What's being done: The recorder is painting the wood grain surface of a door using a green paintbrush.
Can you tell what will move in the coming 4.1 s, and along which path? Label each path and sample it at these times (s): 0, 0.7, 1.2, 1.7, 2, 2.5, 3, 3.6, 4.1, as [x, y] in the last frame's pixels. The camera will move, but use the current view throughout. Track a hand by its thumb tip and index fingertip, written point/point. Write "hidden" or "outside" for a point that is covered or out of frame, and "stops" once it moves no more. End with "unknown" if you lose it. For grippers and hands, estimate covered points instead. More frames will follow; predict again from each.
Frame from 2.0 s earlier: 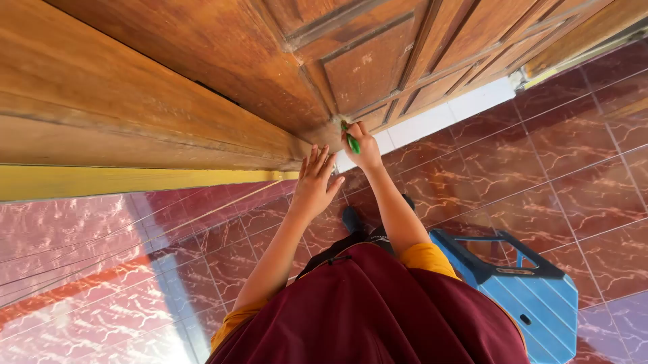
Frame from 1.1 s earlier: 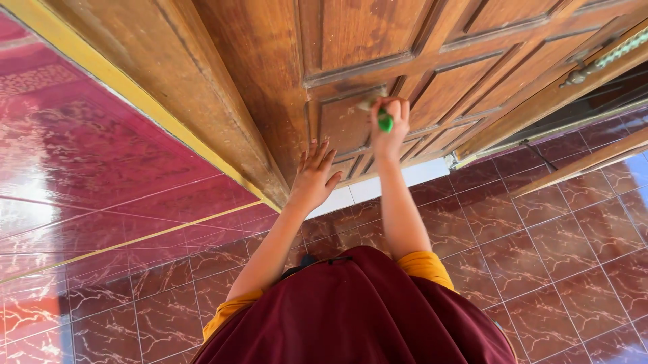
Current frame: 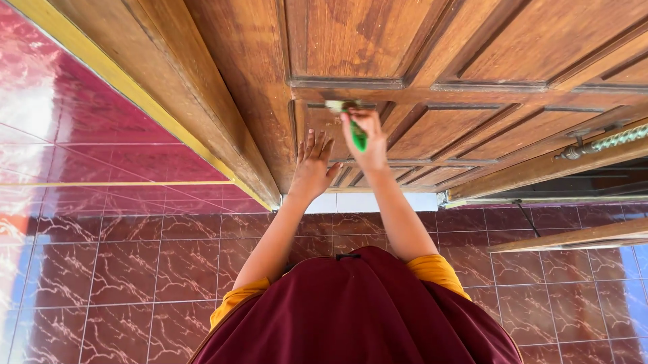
green-handled paintbrush: [352, 122] [328, 124] [361, 123] [360, 138] [351, 139] [346, 155] [366, 145] [363, 174] [376, 175]
left hand: [340, 164]/[330, 138] [338, 167]/[324, 142] [329, 170]/[322, 146] [319, 173]/[312, 149] [310, 176]/[306, 152] [291, 175]/[293, 151] [303, 177]/[306, 154] [313, 188]/[315, 168] [314, 189]/[316, 169]
right hand: [343, 117]/[353, 117] [320, 127]/[321, 122] [356, 115]/[365, 128] [353, 130]/[363, 133] [349, 136]/[351, 146] [341, 146]/[345, 152] [365, 141]/[367, 148] [364, 172]/[367, 172] [379, 175]/[380, 178]

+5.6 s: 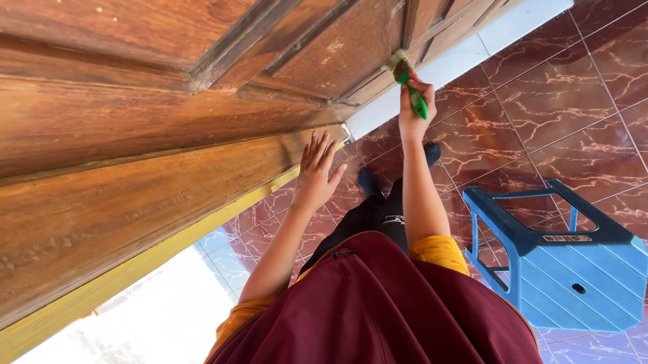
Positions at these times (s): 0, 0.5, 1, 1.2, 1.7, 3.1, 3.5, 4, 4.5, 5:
green-handled paintbrush: [408, 84] [346, 118] [425, 82] [387, 94] [363, 100] [376, 100] [362, 109] [357, 124] [345, 155] [329, 143]
left hand: [344, 165]/[337, 140] [349, 166]/[342, 140] [346, 166]/[339, 140] [348, 166]/[340, 140] [347, 168]/[340, 142] [335, 181]/[326, 156] [338, 185]/[328, 160] [337, 214]/[323, 192] [335, 204]/[319, 183] [339, 207]/[326, 186]
right hand: [405, 84]/[410, 83] [341, 121]/[344, 117] [421, 81]/[427, 83] [382, 94]/[389, 94] [358, 101]/[362, 99] [372, 106]/[378, 108] [353, 113]/[369, 132] [352, 127]/[360, 135] [351, 163]/[364, 159] [328, 147]/[340, 152]

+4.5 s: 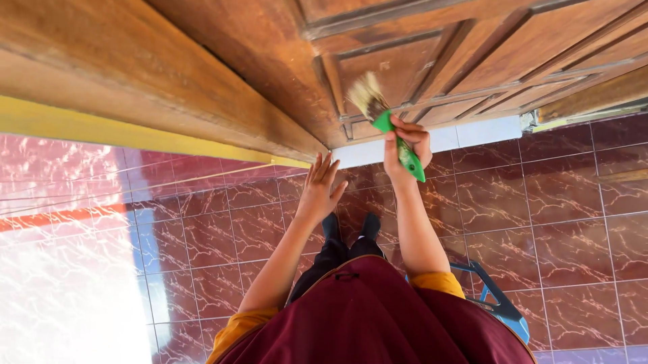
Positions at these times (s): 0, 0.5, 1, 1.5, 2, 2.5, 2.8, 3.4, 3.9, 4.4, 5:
green-handled paintbrush: [387, 124] [368, 119] [382, 102] [372, 137] [386, 131] [371, 132] [377, 134] [441, 124] [420, 151] [471, 94] [444, 108]
left hand: [345, 182]/[337, 160] [348, 186]/[343, 164] [353, 183]/[347, 161] [358, 175]/[354, 151] [359, 177]/[354, 153] [359, 177]/[354, 154] [358, 178]/[354, 155] [360, 178]/[356, 155] [367, 176]/[365, 151] [393, 141]/[383, 104] [426, 113]/[409, 78]
right hand: [389, 133]/[400, 133] [365, 122]/[375, 129] [375, 110]/[388, 117] [371, 140]/[375, 139] [385, 127]/[388, 129] [367, 130]/[375, 131] [374, 139]/[382, 140] [438, 119]/[442, 123] [420, 150]/[426, 155] [473, 109]/[492, 116] [443, 112]/[458, 115]

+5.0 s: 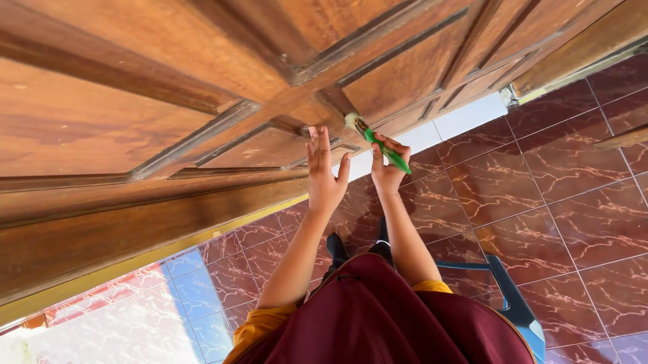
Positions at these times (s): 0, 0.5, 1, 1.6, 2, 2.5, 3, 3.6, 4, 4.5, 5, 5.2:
green-handled paintbrush: [373, 140] [372, 129] [367, 146] [343, 148] [404, 93] [321, 145] [477, 73] [404, 122] [458, 90] [446, 99] [444, 91] [442, 98]
left hand: [348, 153]/[322, 128] [346, 152]/[328, 127] [347, 163]/[331, 136] [335, 171]/[319, 139] [333, 174]/[319, 138] [353, 171]/[339, 129] [381, 151]/[354, 113] [383, 145]/[354, 113] [388, 147]/[363, 114] [385, 151]/[363, 118] [383, 150]/[358, 120] [389, 151]/[364, 119]
right hand: [373, 143]/[388, 144] [374, 137]/[393, 144] [365, 147]/[373, 143] [348, 149]/[365, 159] [404, 87]/[417, 103] [315, 133]/[331, 150] [472, 54]/[488, 70] [394, 134]/[417, 138] [452, 87]/[465, 108] [436, 104]/[445, 118] [434, 97]/[436, 113] [434, 97]/[441, 107]

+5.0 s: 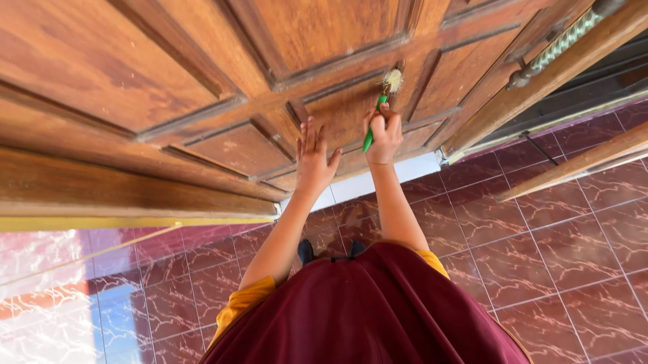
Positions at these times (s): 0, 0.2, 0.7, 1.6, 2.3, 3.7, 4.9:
green-handled paintbrush: [381, 107] [383, 115] [383, 116] [394, 102] [392, 107] [381, 137] [378, 127]
left hand: [340, 150]/[323, 125] [345, 151]/[328, 125] [344, 153]/[327, 128] [341, 155]/[327, 130] [343, 155]/[326, 128] [336, 131]/[333, 105] [324, 123]/[339, 105]
right hand: [375, 110]/[375, 121] [378, 113]/[382, 121] [379, 116]/[381, 124] [390, 99]/[396, 109] [386, 107]/[392, 118] [376, 138]/[382, 140] [377, 132]/[384, 137]

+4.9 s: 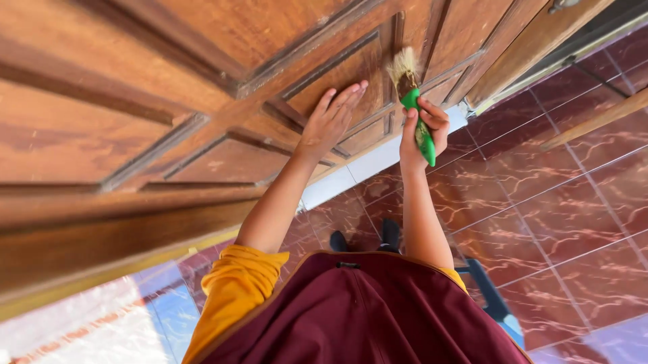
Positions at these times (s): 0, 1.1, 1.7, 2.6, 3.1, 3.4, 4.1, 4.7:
green-handled paintbrush: [413, 104] [367, 148] [360, 152] [361, 158] [363, 151] [363, 154] [342, 162] [360, 159]
left hand: [346, 110]/[361, 85] [341, 120]/[356, 99] stops
right hand: [413, 110]/[422, 115] [368, 143]/[373, 146] [368, 146]/[369, 149] [359, 150]/[363, 155] [363, 146]/[365, 149] [362, 146]/[367, 151] [349, 160]/[351, 163] [358, 153]/[360, 158]

